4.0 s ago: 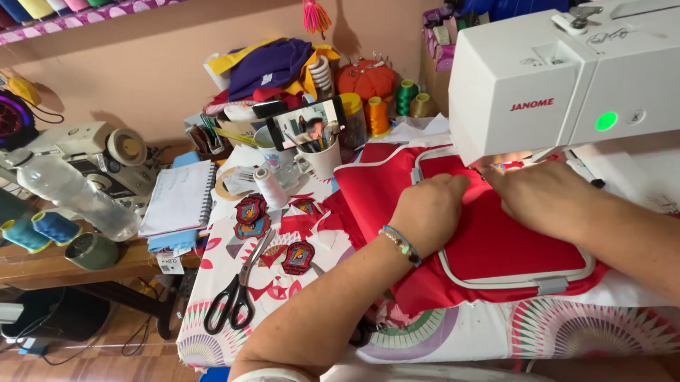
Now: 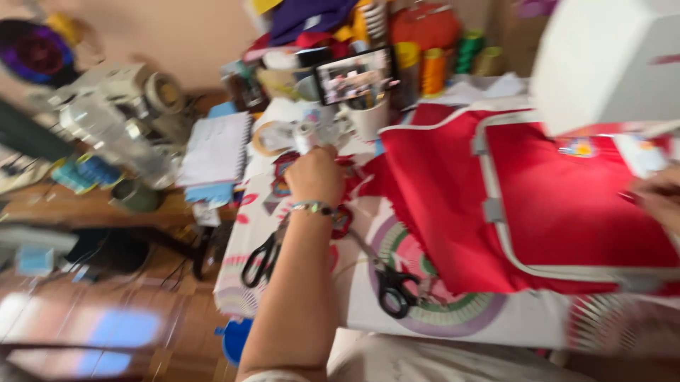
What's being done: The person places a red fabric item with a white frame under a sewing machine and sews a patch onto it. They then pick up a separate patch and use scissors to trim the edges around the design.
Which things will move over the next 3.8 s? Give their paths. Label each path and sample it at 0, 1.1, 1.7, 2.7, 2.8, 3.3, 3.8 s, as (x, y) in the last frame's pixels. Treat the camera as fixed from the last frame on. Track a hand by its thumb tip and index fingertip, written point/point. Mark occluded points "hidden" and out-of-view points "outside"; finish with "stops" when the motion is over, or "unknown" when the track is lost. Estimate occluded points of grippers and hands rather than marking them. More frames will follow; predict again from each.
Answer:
left hand: (331, 161)/(332, 166) (578, 204)/(560, 156) (582, 202)/(558, 157) (581, 202)/(564, 151) stops
right hand: (633, 193)/(623, 190) (604, 164)/(622, 175) (601, 159)/(624, 172) (604, 159)/(627, 174) stops

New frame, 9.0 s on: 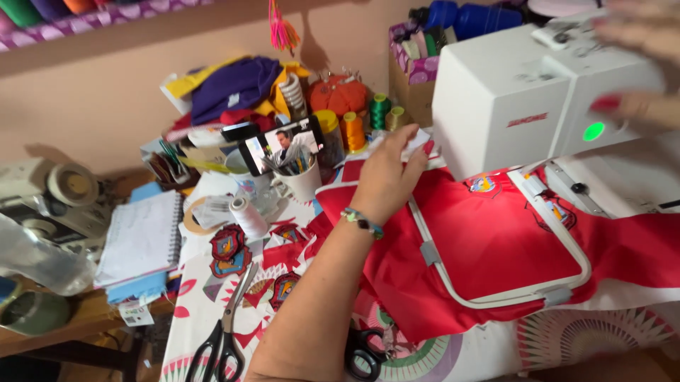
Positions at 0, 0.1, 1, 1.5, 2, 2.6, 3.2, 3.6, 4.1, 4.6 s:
red and blue embroidered patch: (284, 290) (284, 290) (284, 290) (284, 290) (284, 290) (284, 290) (268, 282) (307, 318) (329, 345) (303, 334)
black-handled scissors: (362, 350) (362, 350) (362, 350) (362, 350) (362, 350) (332, 348) (372, 378) (363, 316) (356, 305) outside
left hand: (422, 152)/(416, 128) (427, 121)/(438, 127) (414, 81)/(457, 89) (423, 181)/(401, 129) (199, 361)/(194, 341) (295, 296)/(259, 284) (253, 294)/(257, 288) (292, 321)/(294, 317) (331, 358)/(329, 345) (292, 338)/(300, 329)
right hand: (608, 103)/(599, 26) (599, 129)/(600, 34) (588, 131)/(585, 34) unknown

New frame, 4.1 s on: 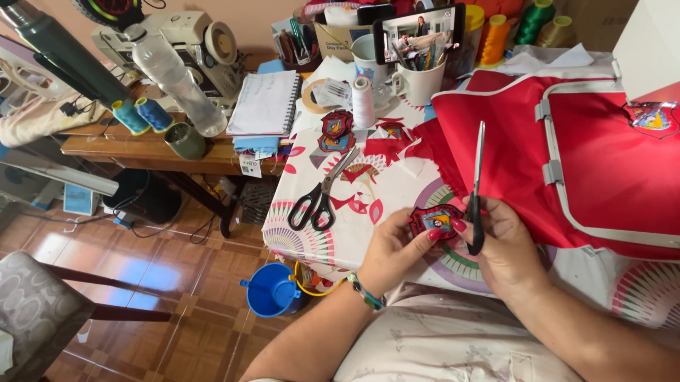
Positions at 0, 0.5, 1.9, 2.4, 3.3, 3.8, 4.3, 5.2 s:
red and blue embroidered patch: (437, 223) (407, 212) (413, 214) (414, 215) (410, 224) stops
black-handled scissors: (475, 197) (477, 292) (465, 282) (468, 283) (472, 283) (476, 280) (473, 277) (483, 282)
left hand: (440, 231)/(437, 222) (400, 209)/(406, 206) (401, 215)/(409, 204) (403, 220)/(408, 206) (409, 227)/(400, 221) (409, 226)/(402, 216) (413, 232)/(414, 209) (414, 228)/(412, 205)
right hand: (447, 224)/(459, 200) (500, 312)/(463, 308) (481, 300)/(450, 297) (482, 300)/(453, 297) (487, 302)/(461, 298) (495, 296)/(464, 295) (491, 291)/(459, 292) (498, 302)/(472, 298)

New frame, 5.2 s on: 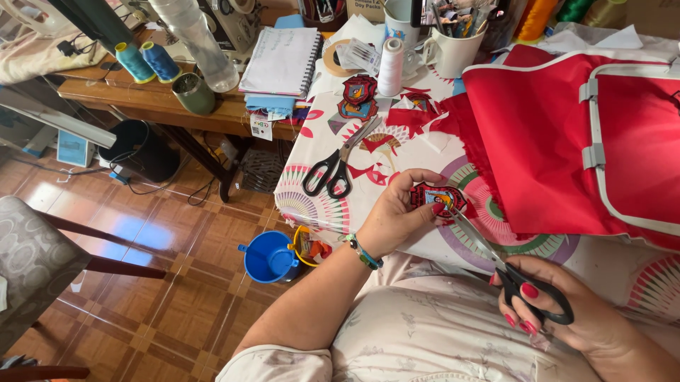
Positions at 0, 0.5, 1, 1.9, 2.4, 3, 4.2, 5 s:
red and blue embroidered patch: (439, 201) (442, 200) (442, 202) (451, 198) (456, 205) stops
black-handled scissors: (504, 267) (500, 265) (500, 262) (512, 254) (495, 250) (492, 250) (488, 249) (487, 247)
left hand: (439, 206)/(439, 182) (436, 210)/(446, 182) (435, 212)/(446, 190) (442, 209)/(452, 196) (447, 219)/(460, 203) stops
right hand: (524, 288)/(491, 283) (525, 286)/(484, 279) (529, 281)/(485, 276) (513, 291)/(528, 242) (507, 281)/(510, 240) (503, 278)/(504, 241) (501, 287)/(501, 236) (499, 281)/(502, 242)

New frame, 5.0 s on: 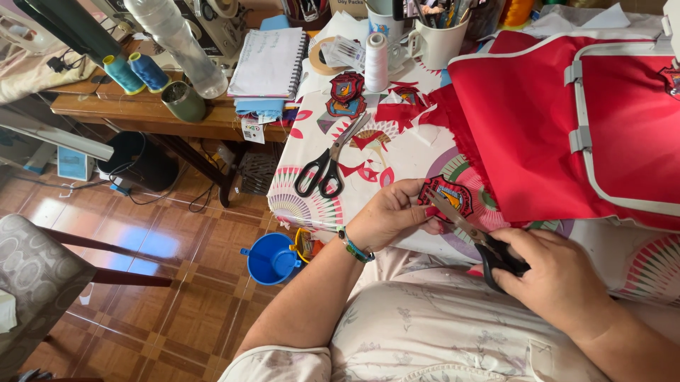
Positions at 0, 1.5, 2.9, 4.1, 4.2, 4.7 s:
black-handled scissors: (478, 239) (487, 245) (496, 244) stops
left hand: (434, 212)/(449, 199) (431, 205)/(441, 188) stops
right hand: (492, 271)/(493, 233) (507, 266)/(475, 266) (517, 262)/(484, 267) stops

